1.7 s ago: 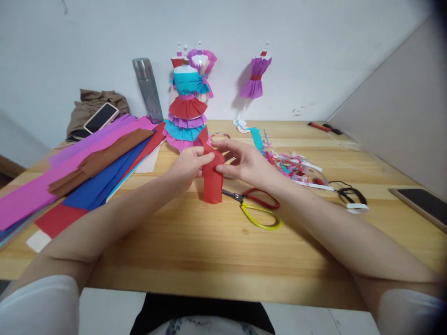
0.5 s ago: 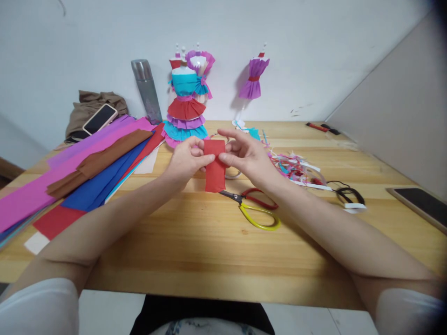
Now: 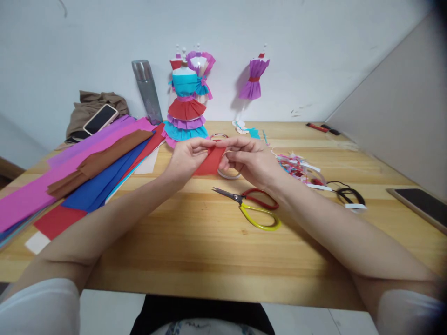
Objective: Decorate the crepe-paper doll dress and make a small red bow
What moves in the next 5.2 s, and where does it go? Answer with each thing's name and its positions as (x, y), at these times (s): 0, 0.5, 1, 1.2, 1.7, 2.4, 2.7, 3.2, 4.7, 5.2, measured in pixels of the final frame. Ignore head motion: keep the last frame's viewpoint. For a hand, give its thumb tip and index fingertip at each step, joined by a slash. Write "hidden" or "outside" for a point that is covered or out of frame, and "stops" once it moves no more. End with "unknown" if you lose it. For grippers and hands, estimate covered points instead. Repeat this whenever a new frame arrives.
red crepe paper strip: (210, 161) (219, 158) (218, 163) (217, 164) (215, 167) (215, 170) (213, 170) (210, 171) (208, 180) (209, 176)
right hand: (221, 157)/(216, 149) (218, 147)/(230, 159) (213, 155)/(224, 157) (214, 153)/(224, 156) (214, 156)/(225, 147) (217, 152)/(230, 151) (216, 153)/(223, 150) (217, 153)/(218, 149) (210, 157)/(221, 161) (210, 159)/(222, 161)

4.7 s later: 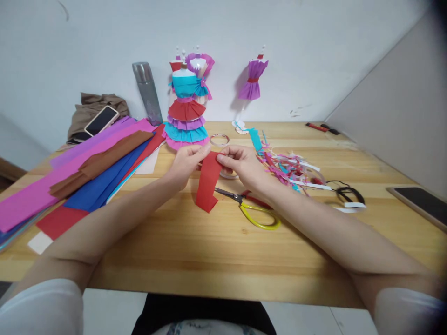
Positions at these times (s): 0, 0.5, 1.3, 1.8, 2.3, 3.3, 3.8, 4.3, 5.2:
left hand: (219, 147)/(208, 162) (222, 156)/(212, 162) (213, 146)/(211, 153) (218, 155)/(211, 161) (218, 155)/(209, 156) (218, 157)/(210, 160) (219, 158)/(209, 160) (220, 165)/(212, 159) (217, 168)/(215, 147)
right hand: (210, 157)/(221, 161) (210, 159)/(222, 161) (223, 157)/(216, 160) (218, 162)/(216, 167) (214, 159)/(214, 158) (212, 158)/(218, 165) (208, 159)/(218, 166) (209, 164)/(209, 153) (210, 161)/(213, 153)

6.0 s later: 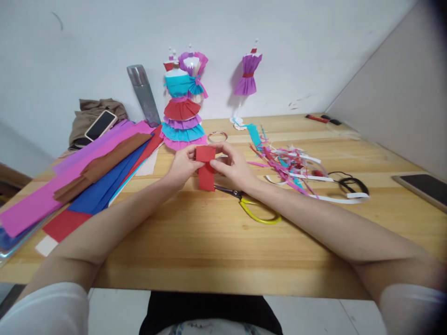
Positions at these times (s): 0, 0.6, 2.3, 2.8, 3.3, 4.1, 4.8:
left hand: (209, 165)/(209, 151) (211, 164)/(211, 152) (202, 148)/(207, 152) (209, 156)/(208, 159) (211, 153)/(209, 161) (215, 160)/(211, 164) (216, 162)/(211, 163)
right hand: (208, 162)/(207, 149) (208, 159)/(211, 157) (208, 157)/(216, 159) (206, 160)/(214, 161) (207, 155)/(217, 162) stops

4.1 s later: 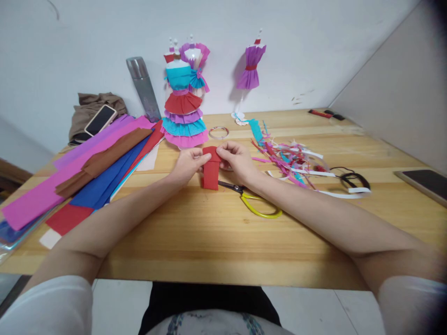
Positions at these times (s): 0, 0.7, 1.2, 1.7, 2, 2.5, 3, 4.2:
left hand: (217, 155)/(212, 159) (217, 156)/(212, 158) (213, 153)/(209, 157) (217, 153)/(215, 159) (214, 148)/(211, 158) (214, 152)/(211, 156) (212, 151)/(210, 155) (209, 150)/(206, 150)
right hand: (207, 147)/(220, 154) (207, 149)/(220, 155) (207, 153)/(217, 156) (209, 150)/(218, 157) (206, 156)/(217, 160) (206, 154)/(217, 159) (208, 152)/(217, 156) (209, 152)/(214, 151)

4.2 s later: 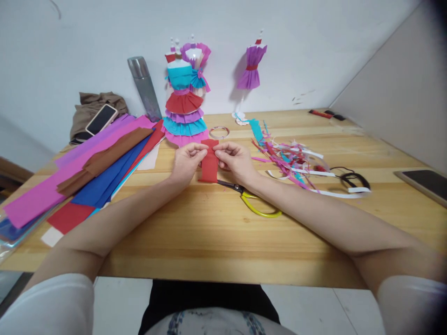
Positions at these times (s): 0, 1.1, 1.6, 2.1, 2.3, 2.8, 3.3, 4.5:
red crepe paper strip: (210, 161) (208, 160) (209, 161) (208, 164) (208, 165) (207, 170) (207, 167) (208, 160)
left hand: (210, 150)/(206, 149) (207, 154)/(209, 148) (207, 154)/(208, 149) (205, 154)/(208, 152) (207, 154)/(210, 151) (210, 155)/(209, 157) stops

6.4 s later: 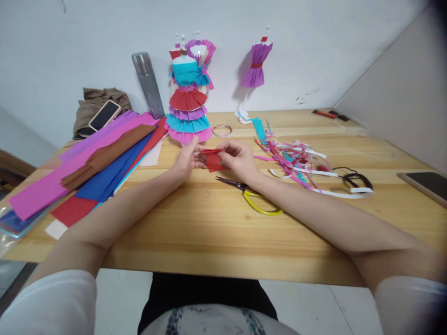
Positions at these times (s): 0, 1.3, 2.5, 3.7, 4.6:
left hand: (201, 131)/(207, 152) (216, 152)/(208, 159) (217, 154)/(212, 157) (214, 149)/(210, 154) (208, 153)/(217, 153)
right hand: (214, 155)/(217, 154) (217, 151)/(214, 152) (212, 153)/(219, 156) (210, 156)/(218, 153) (214, 153)/(216, 144)

